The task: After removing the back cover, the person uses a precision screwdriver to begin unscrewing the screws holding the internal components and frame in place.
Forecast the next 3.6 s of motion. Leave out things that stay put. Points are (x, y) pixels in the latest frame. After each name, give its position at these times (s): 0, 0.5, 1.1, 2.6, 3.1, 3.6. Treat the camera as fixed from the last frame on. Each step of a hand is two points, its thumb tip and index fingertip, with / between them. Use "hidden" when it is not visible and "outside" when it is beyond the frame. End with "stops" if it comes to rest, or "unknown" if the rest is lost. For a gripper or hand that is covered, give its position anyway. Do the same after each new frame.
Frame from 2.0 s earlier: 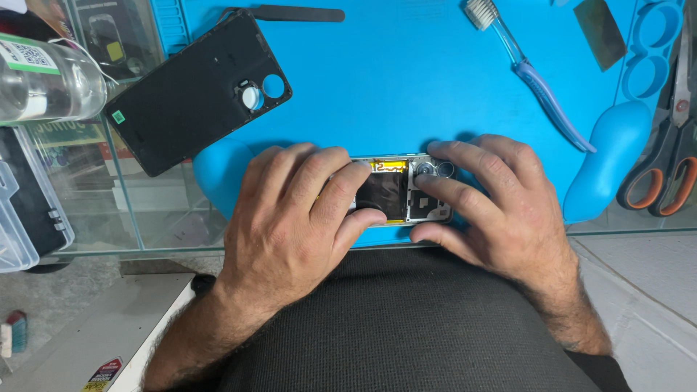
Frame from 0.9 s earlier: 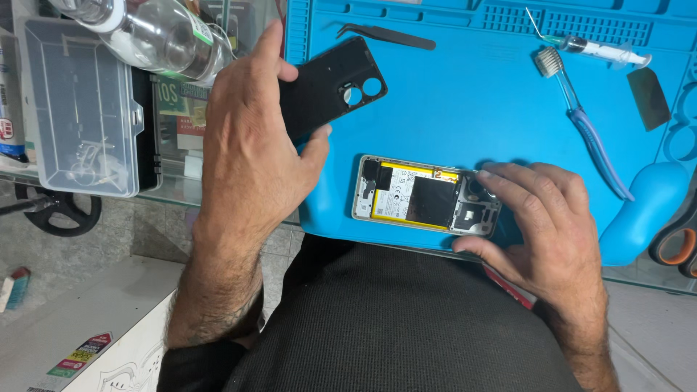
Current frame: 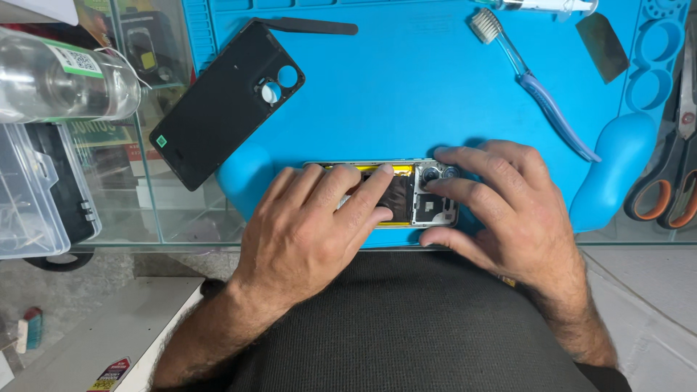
left hand: (389, 212)/(385, 168) (393, 209)/(390, 166) (391, 212)/(388, 166) (389, 208)/(391, 175) (391, 212)/(372, 193) (341, 215)/(310, 180)
right hand: (419, 242)/(436, 185) (410, 243)/(410, 177) (411, 240)/(411, 172) (549, 162)/(536, 166) (591, 157)/(584, 164) (558, 164)/(565, 167)

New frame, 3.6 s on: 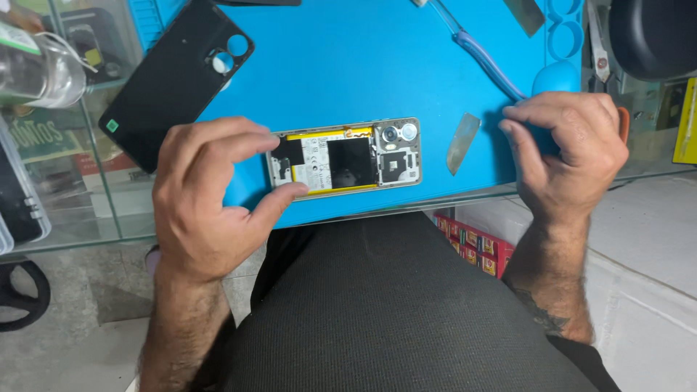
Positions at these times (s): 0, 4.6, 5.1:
left hand: (309, 182)/(272, 142) (315, 210)/(267, 111) (315, 208)/(269, 112)

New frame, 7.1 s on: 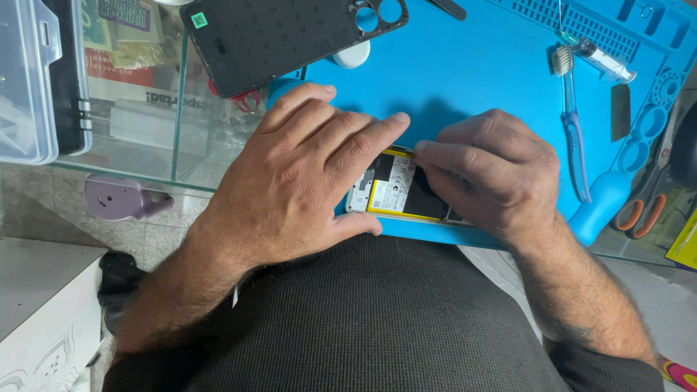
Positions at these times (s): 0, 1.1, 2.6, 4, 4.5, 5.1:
right hand: (423, 150)/(422, 151) (415, 157)/(417, 153) (417, 153)/(418, 156) (414, 149)/(418, 156) (408, 151)/(414, 155) (408, 150)/(414, 155)

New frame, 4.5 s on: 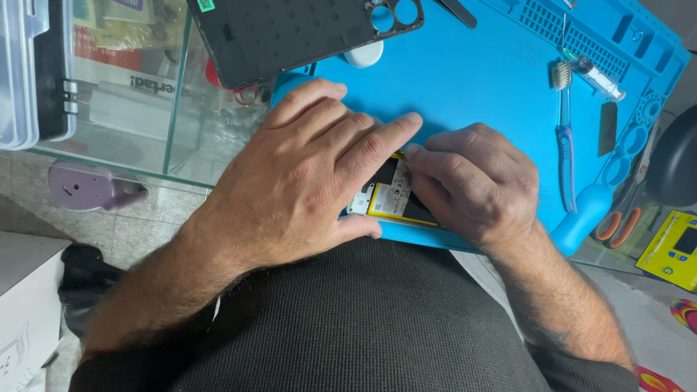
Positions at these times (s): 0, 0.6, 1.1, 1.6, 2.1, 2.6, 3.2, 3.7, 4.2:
opened smartphone with exposed battery: (408, 191) (408, 191) (408, 191) (439, 197) (464, 201) (464, 204) (464, 204) (464, 204) (448, 192)
small metal precision screwdriver: hidden hidden hidden (475, 214) (476, 241) (510, 229) (540, 222) (564, 216) (531, 191)
left hand: (382, 232)/(412, 118) (382, 234)/(411, 117) (381, 234)/(412, 115) (384, 138)/(395, 143) (402, 128)/(395, 158) (328, 172)/(312, 165) (173, 261)/(158, 236) (362, 264)/(340, 210) (438, 249)/(479, 141)
right hand: (411, 155)/(417, 159) (411, 154)/(417, 159) (410, 155)/(416, 156) (479, 204)/(487, 212) (487, 245)/(483, 241) (513, 230)/(526, 229) (539, 212)/(560, 223) (567, 210)/(578, 215) (541, 189)/(545, 197)

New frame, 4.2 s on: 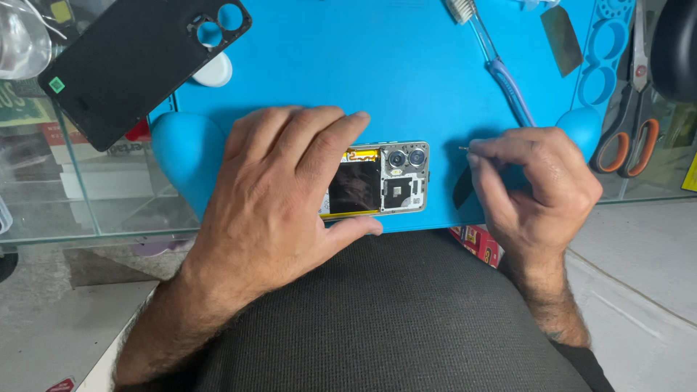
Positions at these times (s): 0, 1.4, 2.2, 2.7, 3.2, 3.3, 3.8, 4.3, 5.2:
opened smartphone with exposed battery: (348, 182) (356, 180) (353, 179) (360, 179) stops
small metal precision screwdriver: (465, 149) (449, 168) (425, 154) (389, 143) (381, 141) stops
left hand: (379, 237)/(361, 121) (381, 208)/(369, 134) (389, 228)/(375, 138) (389, 223)/(359, 141) (387, 224)/(354, 145) (387, 223)/(353, 146) (386, 220)/(349, 149) (386, 222)/(349, 151) (386, 221)/(344, 153)
right hand: (477, 143)/(480, 151) (459, 164)/(466, 172) (440, 147)/(441, 149) (400, 138)/(399, 142) (397, 144)/(394, 138) (402, 140)/(398, 139) (401, 137)/(399, 143) (399, 141)/(397, 145) (395, 141)/(394, 144)

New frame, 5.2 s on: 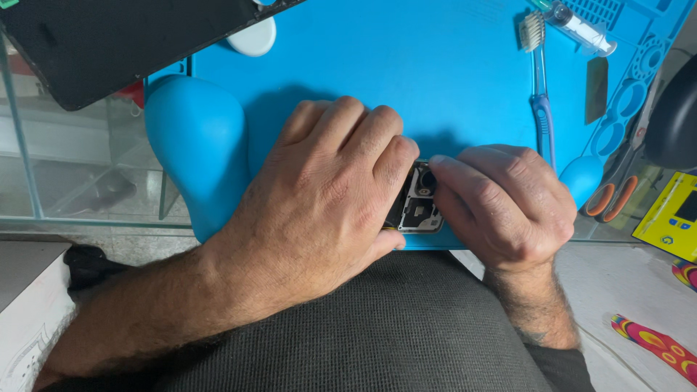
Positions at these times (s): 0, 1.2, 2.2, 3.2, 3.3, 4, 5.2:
opened smartphone with exposed battery: (397, 201) (398, 202) (398, 201) (439, 223) (437, 227) (420, 229) (402, 206)
small metal precision screwdriver: (426, 163) (422, 164) (423, 162) (472, 229) (472, 229) (470, 228) (466, 218)
left hand: (402, 242)/(384, 167) (403, 242)/(383, 165) (404, 241)/(388, 165) (438, 166)/(397, 199) (439, 167)/(404, 186) (398, 158)/(413, 155) (402, 132)/(410, 130)
right hand: (442, 165)/(436, 166) (439, 168)/(433, 165) (439, 165)/(438, 163) (485, 228)/(481, 231) (485, 226)/(482, 230) (485, 223)/(483, 229) (484, 216)/(475, 213)

